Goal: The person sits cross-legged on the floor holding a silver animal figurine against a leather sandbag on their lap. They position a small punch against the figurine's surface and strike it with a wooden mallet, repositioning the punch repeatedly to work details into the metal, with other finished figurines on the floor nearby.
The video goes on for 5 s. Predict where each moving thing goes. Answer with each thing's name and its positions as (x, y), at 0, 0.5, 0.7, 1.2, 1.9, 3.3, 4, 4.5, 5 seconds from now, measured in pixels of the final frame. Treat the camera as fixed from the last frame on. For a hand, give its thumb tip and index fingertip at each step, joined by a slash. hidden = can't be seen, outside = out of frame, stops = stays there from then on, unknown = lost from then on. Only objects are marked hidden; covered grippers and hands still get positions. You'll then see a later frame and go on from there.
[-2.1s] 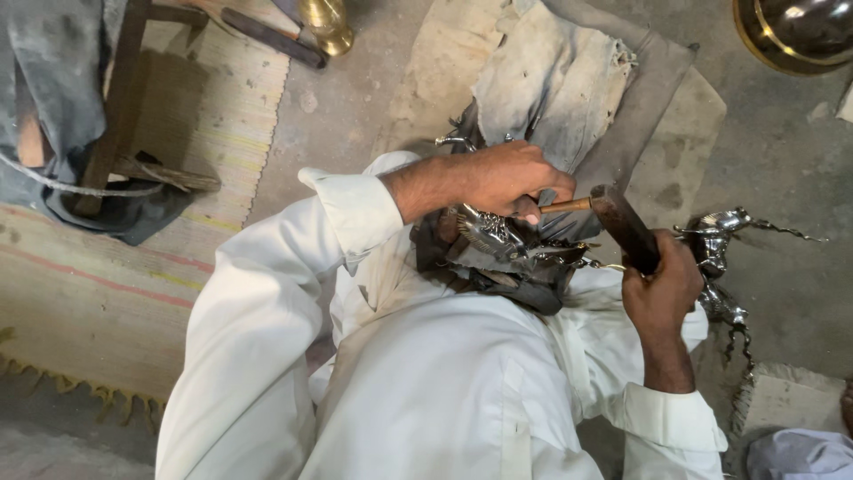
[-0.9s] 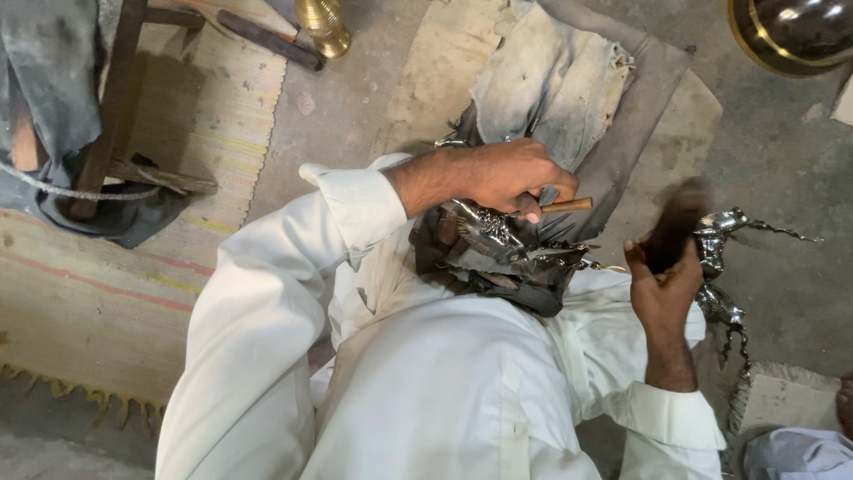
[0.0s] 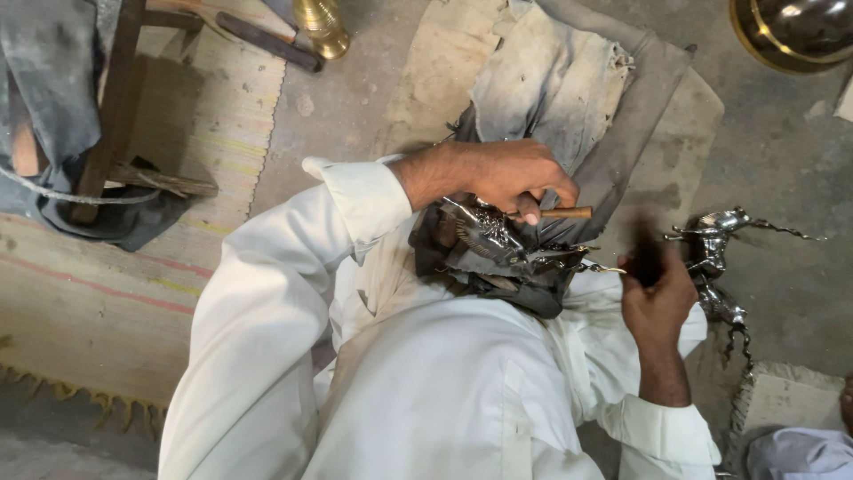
small orange-brown punch: (552, 213) (550, 216) (551, 216) (539, 178) (529, 176) (524, 179) (526, 179) (525, 183) (525, 186)
dark wooden mallet stick: (648, 261) (644, 264) (640, 263) (645, 256) (651, 167) (641, 179) (647, 193) stops
left hand: (532, 227)/(563, 207) (529, 230)/(559, 212) (528, 225)/(561, 211) (530, 200)/(542, 169) (526, 201)/(532, 162) (518, 201)/(530, 163) (515, 204)/(532, 169) stops
right hand: (624, 258)/(647, 251) (627, 269)/(648, 254) (632, 276)/(647, 256) (620, 277)/(634, 260) (643, 193)/(653, 164) (635, 192)/(653, 173) (645, 208)/(657, 185) (638, 212)/(649, 196) (640, 215)/(650, 192)

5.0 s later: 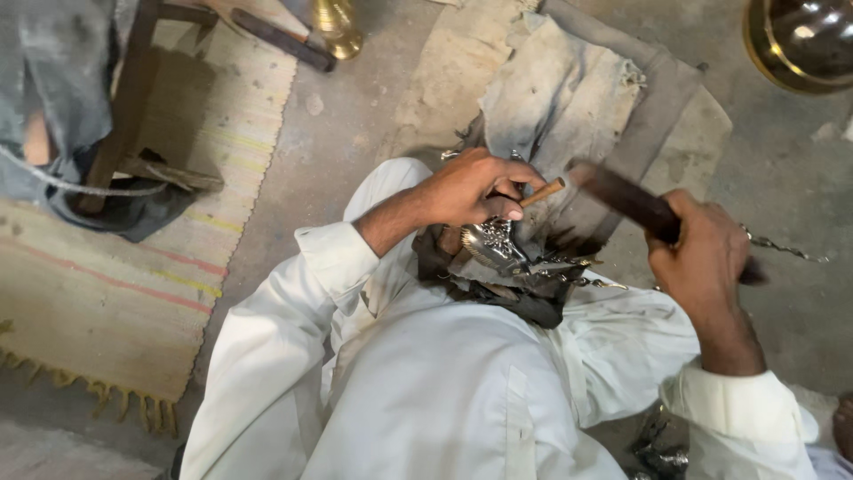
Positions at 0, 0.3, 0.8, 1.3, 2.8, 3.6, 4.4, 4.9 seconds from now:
small orange-brown punch: (533, 199) (522, 170) (453, 184) (496, 181) (507, 185) (471, 176) (546, 236) (547, 240)
dark wooden mallet stick: (653, 216) (644, 234) (641, 244) (618, 224) (645, 146) (652, 200) (659, 280) (647, 287)
left hand: (521, 222)/(544, 184) (518, 194)/(531, 153) (460, 206)/(458, 179) (501, 199)/(491, 165) (511, 211)/(494, 185) (482, 197)/(473, 168) (532, 251)/(561, 223) (534, 254)/(563, 227)
right hand: (647, 232)/(658, 209) (644, 251)/(649, 228) (612, 261)/(623, 248) (591, 246)/(600, 229) (648, 170)/(646, 136) (640, 225)/(666, 212) (631, 275)/(656, 265) (645, 294)/(661, 283)

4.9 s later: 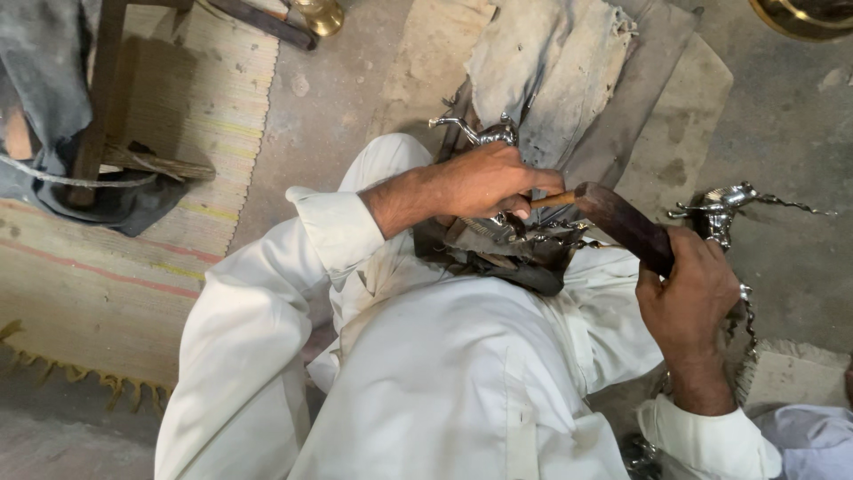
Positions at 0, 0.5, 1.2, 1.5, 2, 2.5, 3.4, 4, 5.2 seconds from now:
small orange-brown punch: (545, 203) (546, 202) (539, 203) (542, 203) (539, 205) (547, 211) (552, 220) (550, 220) (461, 209)
dark wooden mallet stick: (650, 245) (663, 252) (671, 244) (677, 237) (658, 242) (633, 271) (646, 302) (650, 298) (618, 158)
left hand: (532, 218)/(561, 187) (531, 220)/(562, 189) (526, 220)/(554, 189) (528, 218)/(552, 191) (531, 218)/(559, 191) (532, 230)/(558, 201) (531, 233)/(562, 211) (531, 230)/(564, 211) (493, 205)/(478, 193)
right hand: (649, 253)/(665, 240) (648, 257)/(667, 242) (656, 242)/(680, 230) (657, 249)/(673, 229) (656, 253)/(668, 233) (604, 289)/(625, 275) (606, 300)/(639, 279) (618, 301)/(655, 281) (606, 175)/(573, 143)

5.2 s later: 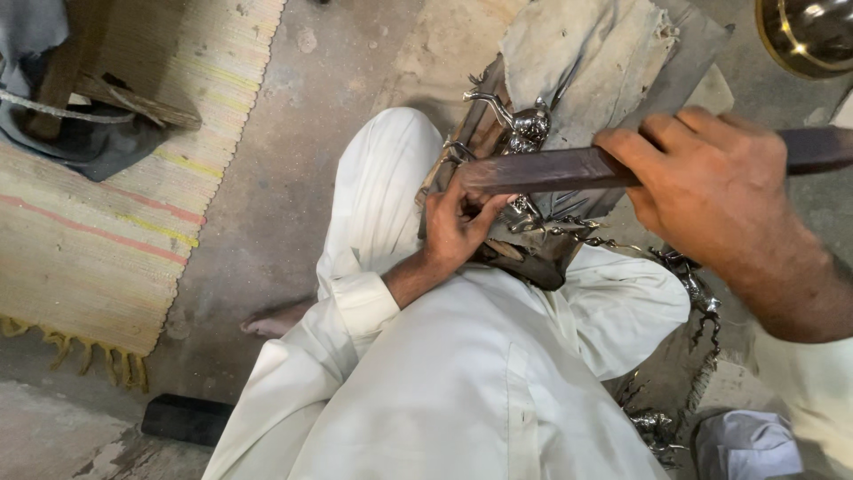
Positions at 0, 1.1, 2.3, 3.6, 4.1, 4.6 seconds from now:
small orange-brown punch: (472, 196) (481, 188) (495, 177) (501, 173) (511, 185) (516, 182)
dark wooden mallet stick: (653, 163) (653, 135) (675, 133) (692, 146) (689, 155) (699, 152)
left hand: (505, 196)/(491, 181) (512, 197)/(494, 186) (522, 195)/(505, 174) (519, 194)/(509, 170) (527, 203)/(516, 185) (526, 201)/(518, 179)
right hand: (636, 179)/(612, 142) (652, 138)/(638, 119) (697, 140)/(665, 111) (692, 170)/(686, 136) (681, 172)/(682, 140) (695, 176)/(702, 141)

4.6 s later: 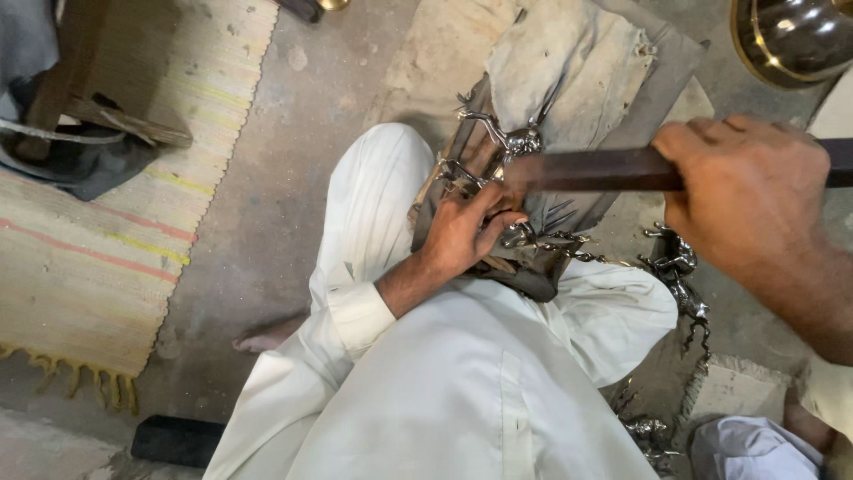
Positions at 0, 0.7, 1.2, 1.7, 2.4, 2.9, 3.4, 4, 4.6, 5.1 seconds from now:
small orange-brown punch: (505, 197) (509, 191) (511, 196) (514, 201) (511, 203) (513, 198) (461, 165) (514, 150) (548, 177) (551, 178)
dark wooden mallet stick: (680, 168) (683, 160) (683, 181) (676, 179) (676, 169) (687, 164) (668, 198) (638, 220) (636, 217) (662, 211)
left hand: (515, 215)/(508, 194) (518, 214)/(513, 186) (519, 221)/(510, 191) (519, 221)/(516, 196) (526, 223)/(515, 200) (515, 218)/(520, 188) (477, 185)/(467, 159) (517, 177)/(520, 137) (537, 204)/(555, 166) (535, 201)/(556, 168)
right hand: (677, 190)/(682, 157) (671, 181)/(687, 150) (679, 203)/(677, 171) (670, 192)/(669, 166) (673, 186)/(677, 155) (678, 178)/(687, 151) (657, 217)/(672, 196) (611, 240)/(627, 228) (611, 225)/(636, 217) (633, 221)/(656, 209)

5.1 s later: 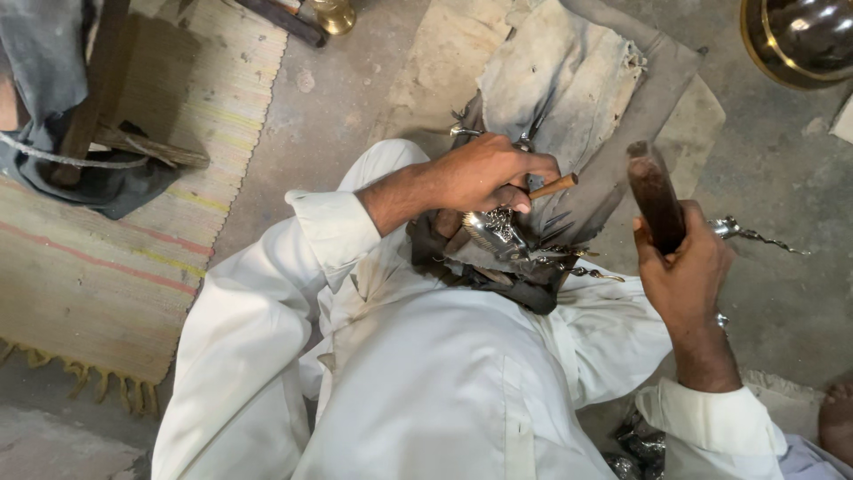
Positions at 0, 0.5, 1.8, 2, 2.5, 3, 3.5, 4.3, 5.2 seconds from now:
small orange-brown punch: (545, 191) (545, 191) (550, 193) (549, 193) (552, 193) (550, 188) (551, 216) stops
dark wooden mallet stick: (664, 220) (651, 224) (653, 230) (649, 231) (679, 220) (656, 231) (663, 295) (611, 299) (619, 297)
left hand: (530, 214)/(550, 180) (534, 212)/(553, 180) (541, 215)/(563, 183) (543, 218)/(561, 182) (530, 215)/(555, 183) (544, 216)/(562, 179) (534, 231)/(567, 208) stops
right hand: (634, 231)/(657, 218) (638, 225)/(664, 211) (637, 232)/(658, 227) (636, 236)/(657, 225) (639, 234)/(659, 223) (644, 238)/(663, 221) (624, 312)/(639, 295) (594, 306)/(623, 297) (600, 311)/(628, 296)

